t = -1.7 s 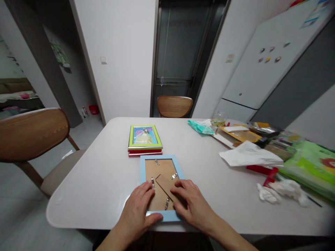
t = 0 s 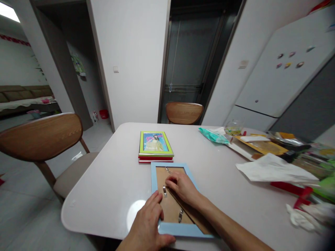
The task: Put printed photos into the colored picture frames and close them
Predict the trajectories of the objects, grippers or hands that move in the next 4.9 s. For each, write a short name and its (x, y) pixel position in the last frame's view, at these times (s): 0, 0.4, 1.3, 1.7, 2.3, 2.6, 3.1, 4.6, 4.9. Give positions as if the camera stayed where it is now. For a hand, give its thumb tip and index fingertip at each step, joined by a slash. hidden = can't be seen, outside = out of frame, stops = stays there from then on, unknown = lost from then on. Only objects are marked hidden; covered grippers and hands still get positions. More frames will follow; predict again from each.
light blue picture frame: (175, 196) (176, 196) (177, 196) (177, 195) (177, 196) (176, 195) (179, 193) (208, 178) (218, 173)
left hand: (168, 245)/(165, 222) (167, 242)/(164, 222) (167, 239)/(164, 219) (166, 237)/(164, 219) (167, 237)/(165, 219) (165, 236)/(164, 215) (168, 234)/(166, 205) (232, 216)/(199, 177) (210, 192)/(201, 175)
right hand: (167, 179)/(166, 182) (161, 190)/(161, 193) (178, 188)/(175, 188) (190, 187)/(185, 190) (186, 226)/(179, 223) (191, 222)/(184, 217) (193, 211)/(183, 203) (214, 180)/(207, 174) (229, 171)/(227, 162)

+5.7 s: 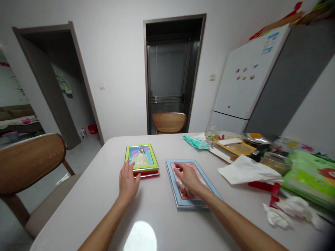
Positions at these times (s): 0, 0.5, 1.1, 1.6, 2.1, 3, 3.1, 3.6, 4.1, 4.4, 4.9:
lime green picture frame: (141, 158) (141, 165) (144, 221) (143, 220) (145, 217) (146, 214) stops
brown backing board with stand: hidden hidden (145, 219) (143, 217) (145, 214) stops
photo of girl in yellow dress: (141, 157) (141, 164) hidden hidden hidden hidden hidden hidden hidden hidden hidden
left hand: (140, 176)/(137, 165) (139, 183)/(137, 173) (129, 212)/(122, 191) (124, 218)/(120, 198) (124, 219)/(122, 197) (126, 216)/(124, 193) (126, 214)/(124, 192) (126, 217)/(124, 193) stops
right hand: (176, 169)/(174, 164) (156, 167)/(155, 164) outside outside (160, 203)/(156, 205) (141, 186)/(141, 187) (140, 186)/(141, 187) (131, 208)/(131, 204) (140, 221)/(134, 218) (146, 239)/(143, 241) (146, 226)/(142, 212)

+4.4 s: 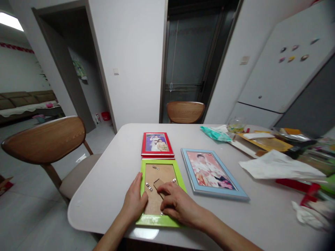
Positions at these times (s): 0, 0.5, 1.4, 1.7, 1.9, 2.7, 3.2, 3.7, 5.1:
brown backing board with stand: (163, 189) (163, 189) (116, 191) (119, 190) (113, 177) stops
photo of girl in yellow dress: hidden hidden (164, 189) (164, 189) (167, 188) (136, 192) (138, 193) (139, 188) (166, 191)
left hand: (144, 192)/(142, 173) (144, 193)/(141, 174) (108, 187)/(109, 181) (113, 182)/(109, 172) (152, 194)/(149, 177) (118, 193)/(115, 176) (122, 192)/(119, 178) (129, 188)/(130, 180) (157, 221)/(158, 201)
right hand: (164, 211)/(162, 212) (164, 201)/(160, 189) (181, 189)/(180, 180) (182, 187)/(179, 171) (182, 179)/(182, 164) (183, 186)/(180, 174) (167, 186)/(164, 180) (156, 181)/(150, 179) (173, 176)/(168, 172)

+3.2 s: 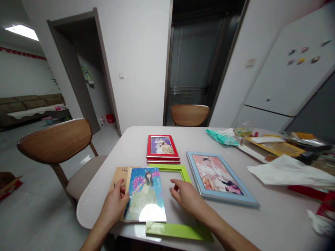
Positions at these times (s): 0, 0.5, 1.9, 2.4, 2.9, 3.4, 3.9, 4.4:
brown backing board with stand: (121, 178) (121, 178) (121, 178) (121, 178) (125, 190) (124, 198) (126, 191) (176, 195)
photo of girl in yellow dress: (145, 195) (146, 189) (173, 193) (171, 195) (171, 195) (175, 196) (175, 196) hidden
left hand: (129, 192)/(126, 179) (136, 188)/(137, 181) (164, 223)/(164, 203) (140, 211)/(142, 193) (117, 224)/(116, 200) (112, 231)/(114, 207) (118, 223)/(118, 198) (167, 219)/(168, 202)
right hand: (173, 188)/(170, 182) (163, 183)/(156, 181) (179, 179)/(175, 174) (174, 183)/(172, 175) (171, 187)/(169, 179) (129, 213)/(127, 194) (134, 212)/(130, 190) (186, 209)/(176, 200)

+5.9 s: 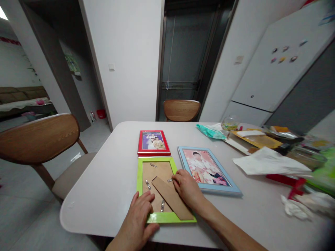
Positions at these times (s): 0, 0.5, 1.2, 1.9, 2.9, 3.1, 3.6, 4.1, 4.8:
lime green picture frame: (161, 188) (161, 188) (161, 189) (160, 189) (161, 187) (169, 171) (208, 165) (206, 166) (203, 161)
brown backing board with stand: (161, 186) (161, 186) (160, 187) (160, 187) (161, 186) (165, 167) hidden hidden hidden
left hand: (155, 227)/(154, 216) (155, 227)/(155, 215) (153, 228)/(155, 214) (153, 229)/(155, 213) (156, 224)/(152, 215) (162, 212)/(159, 208) (196, 184)/(187, 165) (196, 191)/(191, 173) (148, 153)/(144, 145)
right hand: (174, 179)/(171, 181) (174, 182)/(171, 186) (147, 184)/(146, 188) (149, 175)/(148, 176) (181, 159)/(175, 161) (171, 178)/(162, 185) (216, 161)/(210, 161) (219, 163)/(217, 157) (168, 150)/(167, 145)

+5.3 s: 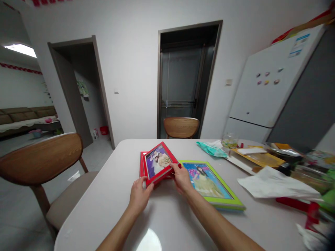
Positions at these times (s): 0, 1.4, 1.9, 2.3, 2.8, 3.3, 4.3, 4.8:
red picture frame: (159, 162) (162, 221) stops
brown backing board with stand: hidden (162, 219) (161, 219) (162, 220) (162, 220) (161, 220) (111, 220) (114, 218)
left hand: (153, 184)/(150, 176) (142, 219)/(139, 198) (142, 218)/(139, 198) (141, 219)/(139, 199) (141, 219)/(139, 199) (142, 220)/(140, 200) (105, 215)/(107, 205) (134, 217)/(132, 197)
right hand: (172, 162)/(169, 163) (176, 206)/(172, 207) (148, 209)/(148, 211) (153, 197)/(153, 197) (159, 202)/(154, 196) (160, 243)/(156, 236) (180, 212)/(178, 198) (180, 208)/(182, 191)

